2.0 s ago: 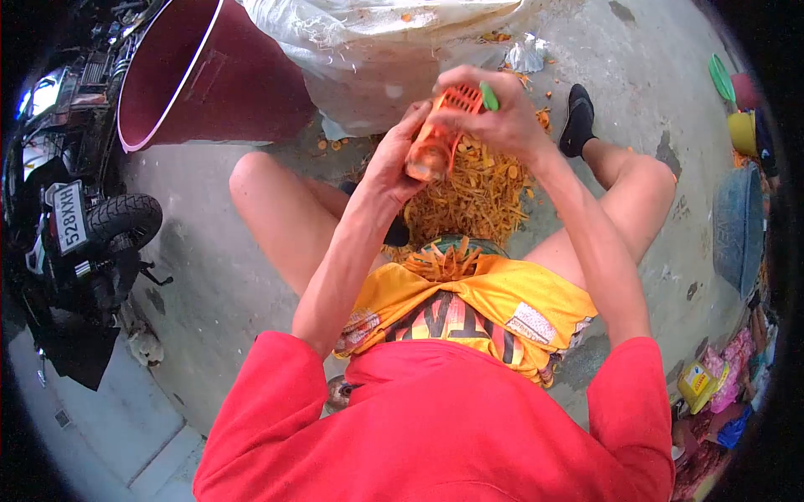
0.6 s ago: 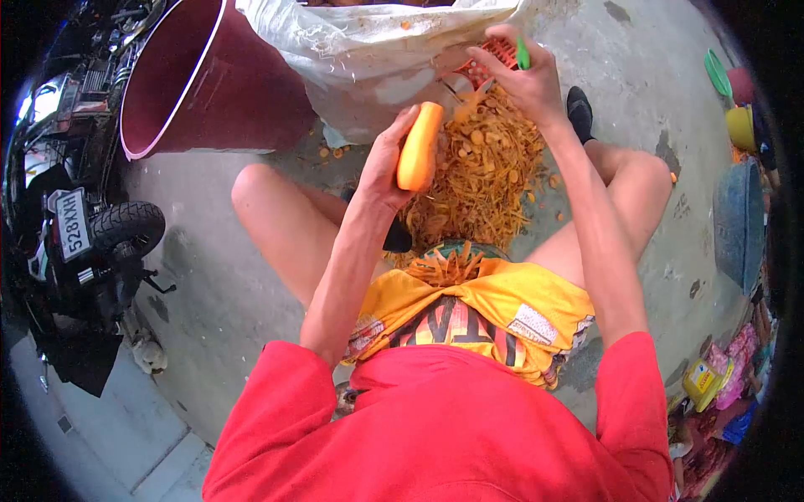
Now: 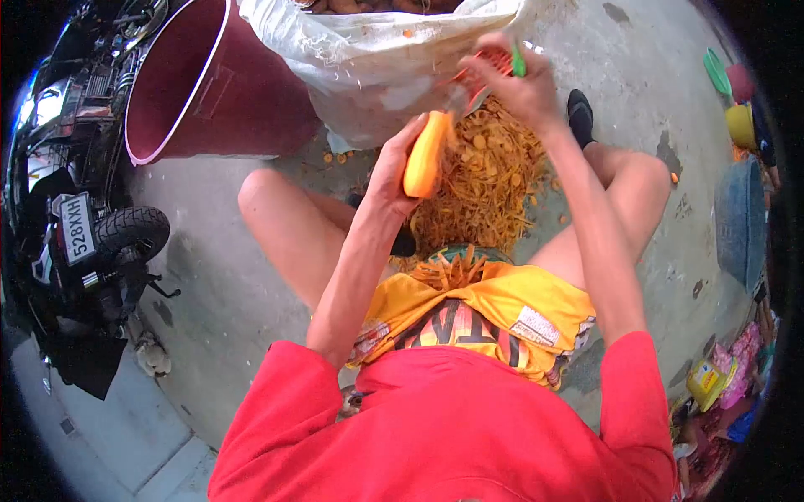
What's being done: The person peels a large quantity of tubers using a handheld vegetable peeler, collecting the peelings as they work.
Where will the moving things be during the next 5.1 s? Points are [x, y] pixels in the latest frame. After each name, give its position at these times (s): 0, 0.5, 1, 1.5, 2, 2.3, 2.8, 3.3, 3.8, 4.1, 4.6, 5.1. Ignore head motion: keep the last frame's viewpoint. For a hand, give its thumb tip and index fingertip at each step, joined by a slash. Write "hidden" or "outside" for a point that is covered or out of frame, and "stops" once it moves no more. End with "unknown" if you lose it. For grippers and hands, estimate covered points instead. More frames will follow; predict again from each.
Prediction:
orange plastic peeler: [480, 75] [443, 143] [491, 66] [461, 114] [452, 133] [483, 83] [486, 71] [452, 112] [435, 150] [440, 136] [474, 81] [442, 137]
green-handled knife: [518, 59] [480, 127] [533, 51] [496, 98] [495, 115] [528, 58] [519, 47] [493, 91] [473, 123] [480, 116] [510, 61] [479, 118]
left hand: [423, 122]/[442, 123] [414, 103]/[442, 106] [425, 114]/[442, 114] [414, 107]/[439, 112] [414, 104]/[439, 106] [388, 101]/[435, 117] [384, 106]/[441, 125] [414, 113]/[433, 114] [408, 111]/[433, 111] [411, 108]/[432, 111] [411, 115]/[433, 121] [409, 102]/[431, 110]
right hand: [464, 66]/[470, 55] [439, 108]/[445, 87] [472, 63]/[481, 46] [446, 110]/[450, 87] [438, 131]/[441, 109] [467, 76]/[471, 62] [475, 58]/[483, 45] [435, 111]/[439, 89] [431, 114]/[435, 98] [429, 136]/[432, 110] [459, 69]/[462, 56] [433, 115]/[436, 100]

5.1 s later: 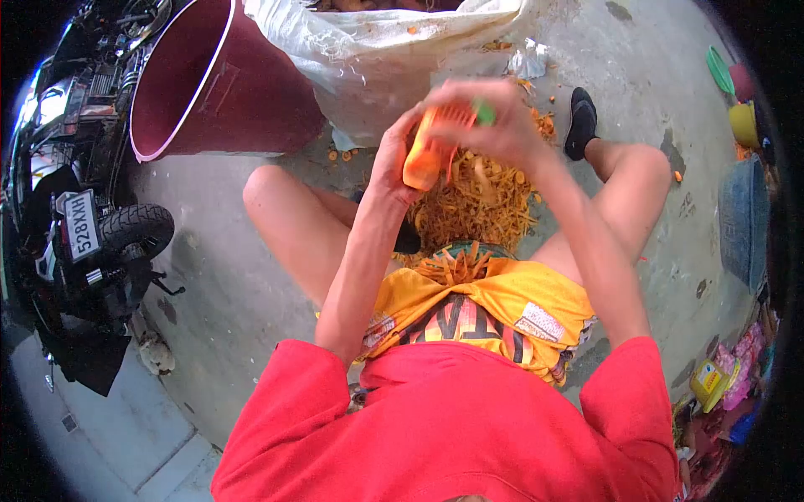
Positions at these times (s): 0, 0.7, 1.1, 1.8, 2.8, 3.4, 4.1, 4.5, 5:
large carrot: [423, 153] [423, 152] [434, 158] [426, 132] [206, 87] hidden hidden hidden hidden
orange plastic peeler: [447, 132] [446, 137] [468, 90] [493, 131] [503, 142] [509, 137] [529, 120] stops
green-handled knife: [484, 113] [481, 112] [503, 71] [483, 97] [485, 96] [484, 85] [504, 74] [499, 72] [506, 69]
left hand: [414, 97]/[437, 106] [414, 100]/[438, 103] [420, 108]/[441, 111] [428, 113]/[423, 102] [174, 96]/[205, 69] outside outside outside outside
right hand: [439, 110]/[442, 95] [434, 131]/[435, 107] [456, 88]/[458, 71] [476, 117]/[479, 105] [489, 123]/[501, 111] [498, 113]/[515, 104] [522, 103]/[535, 93] [515, 99]/[532, 88] [518, 96]/[536, 86]

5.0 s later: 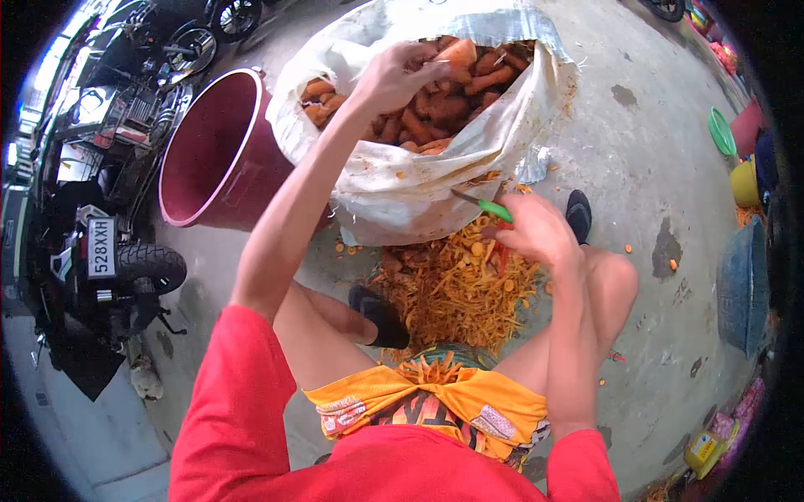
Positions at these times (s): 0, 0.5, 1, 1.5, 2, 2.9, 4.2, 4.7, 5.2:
short carrot: [455, 56] [407, 234] [399, 268] [411, 263] [411, 270] [415, 276] [402, 263] [404, 270] [410, 277]
orange plastic peeler: [501, 254] [441, 268] [485, 268] [448, 285] [456, 244] [437, 248] [434, 242] [439, 236] [450, 227]
green-handled knife: [485, 206] [441, 235] [482, 230] [442, 251] [505, 212] [483, 221] [488, 212] [484, 209] [504, 200]
left hand: [448, 71]/[435, 59] [407, 240]/[422, 235] [393, 285]/[413, 268] [406, 277]/[416, 268] [417, 298]/[418, 237] [412, 306]/[417, 244] [396, 299]/[399, 229] [401, 306]/[402, 226] [406, 321]/[397, 238]
right hand: [492, 234]/[511, 220] [442, 247]/[449, 235] [480, 244]/[490, 240] [435, 262]/[444, 255] [448, 235]/[459, 208] [423, 245]/[434, 223] [421, 238]/[433, 212] [420, 238]/[433, 216] [436, 220]/[445, 199]

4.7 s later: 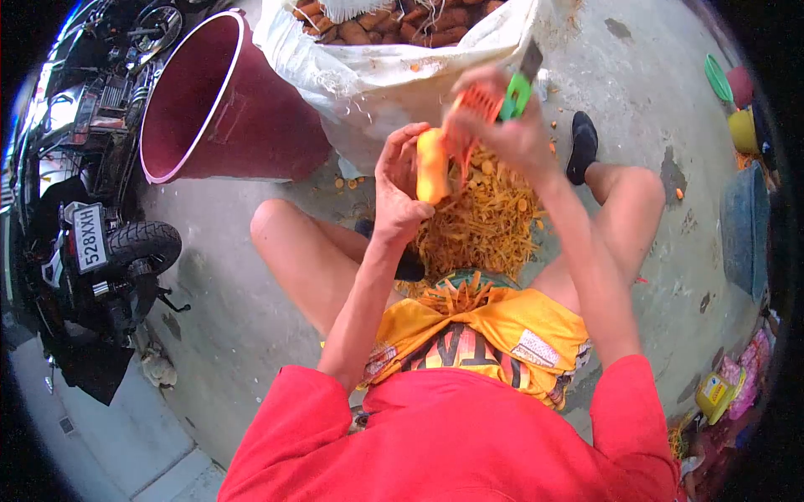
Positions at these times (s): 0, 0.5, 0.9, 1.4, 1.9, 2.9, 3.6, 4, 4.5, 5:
short carrot: [432, 166] [441, 169] [441, 170] [438, 172] [442, 169] [435, 169] [432, 169] [434, 165] [419, 162] [422, 147]
orange plastic peeler: [472, 118] [483, 110] [471, 130] [497, 92] [484, 114] [477, 116] [495, 86] [468, 132] [494, 82] [471, 169]
green-handled knife: [520, 87] [540, 77] [526, 93] [554, 68] [535, 75] [534, 87] [554, 61] [532, 92] [528, 64] [458, 141]
left hand: [437, 202]/[421, 122] [444, 220]/[420, 131] [449, 219]/[424, 126] [438, 225]/[425, 129] [441, 211]/[429, 125] [439, 222]/[424, 122] [438, 221]/[421, 126] [440, 213]/[417, 126] [381, 170]/[413, 126] [424, 150]/[428, 157]
right hand: [451, 122]/[462, 97] [466, 101]/[474, 80] [450, 123]/[460, 103] [481, 86]/[490, 70] [467, 97]/[473, 74] [457, 102]/[467, 79] [477, 75]/[488, 60] [454, 112]/[465, 84] [478, 73]/[491, 61] [451, 162]/[456, 142]

